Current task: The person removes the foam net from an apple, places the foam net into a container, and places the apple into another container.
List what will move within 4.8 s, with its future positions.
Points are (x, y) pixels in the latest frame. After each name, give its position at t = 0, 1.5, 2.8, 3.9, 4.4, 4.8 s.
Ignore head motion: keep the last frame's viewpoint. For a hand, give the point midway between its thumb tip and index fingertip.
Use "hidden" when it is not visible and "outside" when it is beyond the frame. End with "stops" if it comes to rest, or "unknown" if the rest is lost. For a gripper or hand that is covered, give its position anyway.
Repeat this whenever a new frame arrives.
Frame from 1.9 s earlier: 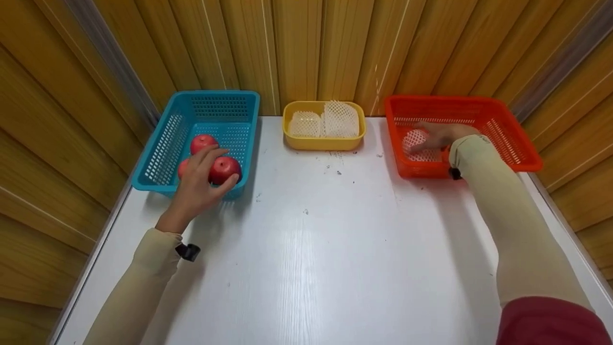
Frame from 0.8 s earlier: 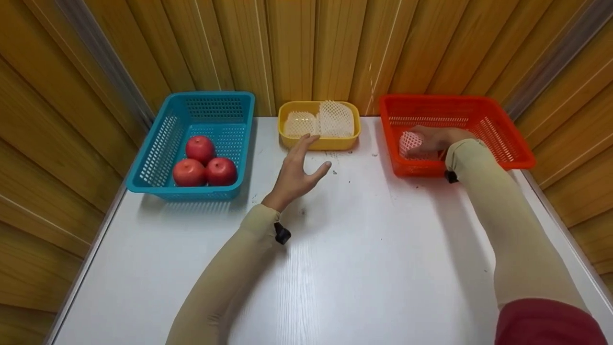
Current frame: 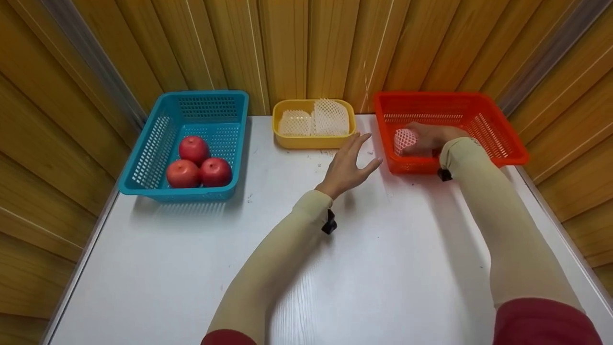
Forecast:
orange-red apple: (408, 142) (406, 142) (413, 124) (407, 114) (399, 113) (382, 117)
white foam net: (407, 142) (406, 142) (412, 125) (403, 114) (395, 113) (378, 117)
left hand: (382, 150) (401, 152) (393, 147) (331, 138) (315, 143) (305, 147)
right hand: (408, 144) (413, 152) (419, 128) (411, 119) (401, 118) (384, 121)

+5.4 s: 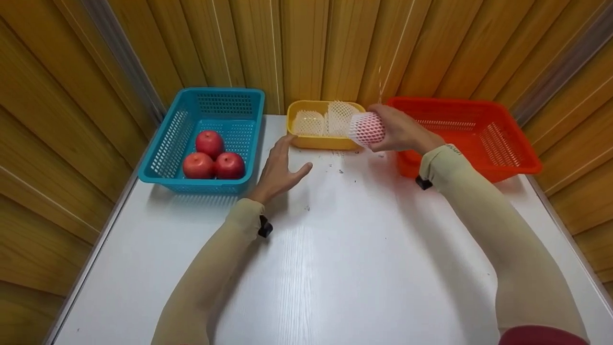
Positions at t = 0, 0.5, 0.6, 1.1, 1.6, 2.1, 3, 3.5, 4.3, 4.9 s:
orange-red apple: (371, 129) (348, 140) (344, 142) (328, 154) (322, 160) (322, 162) (323, 162) (321, 161) (323, 163) (325, 167)
white foam net: (367, 129) (345, 140) (340, 142) (325, 154) (319, 160) (319, 162) (320, 162) (319, 161) (321, 163) (325, 167)
left hand: (309, 152) (303, 155) (301, 156) (297, 160) (294, 161) (292, 162) (291, 164) (292, 163) (299, 165) (303, 164)
right hand: (371, 133) (350, 144) (347, 146) (332, 155) (325, 162) (325, 165) (326, 164) (324, 164) (328, 165) (335, 166)

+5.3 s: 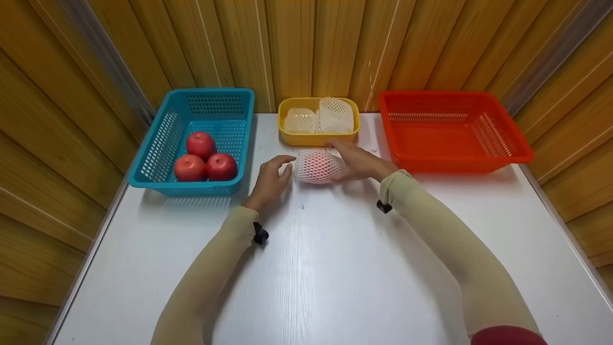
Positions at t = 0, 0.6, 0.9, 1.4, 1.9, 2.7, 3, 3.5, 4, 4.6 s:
left hand: (299, 164) (301, 171) (302, 173) (310, 171) (317, 172) (319, 171) (320, 172) (319, 173) stops
right hand: (332, 165) (338, 167) (339, 167) (345, 170) (349, 173) (354, 175) (352, 174) (343, 172) stops

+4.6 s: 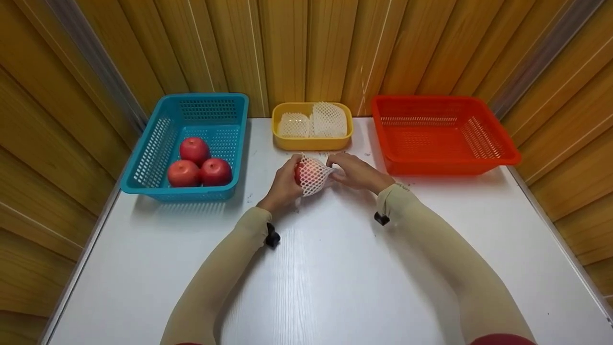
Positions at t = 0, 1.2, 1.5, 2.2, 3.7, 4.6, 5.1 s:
orange-red apple: (308, 174) (288, 174) stops
white foam net: (315, 174) (313, 165) (312, 165) (316, 150) (296, 105) (296, 114) (295, 118)
left hand: (309, 177) (298, 174) stops
right hand: (333, 176) (329, 157) (326, 156) (331, 142) (310, 117) (307, 126) (307, 126)

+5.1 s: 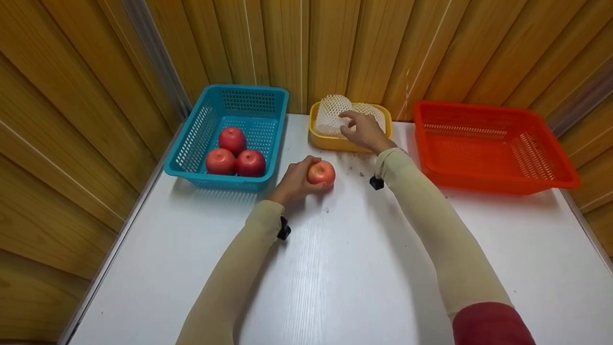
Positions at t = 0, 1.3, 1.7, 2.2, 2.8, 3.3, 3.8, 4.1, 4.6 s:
orange-red apple: (321, 173) (322, 174) (321, 174) (321, 173) (322, 174) (325, 172) (318, 163) (310, 154) (291, 134)
left hand: (330, 176) (330, 175) (331, 175) (331, 176) (332, 174) (338, 177) (331, 169) (324, 160) (305, 140)

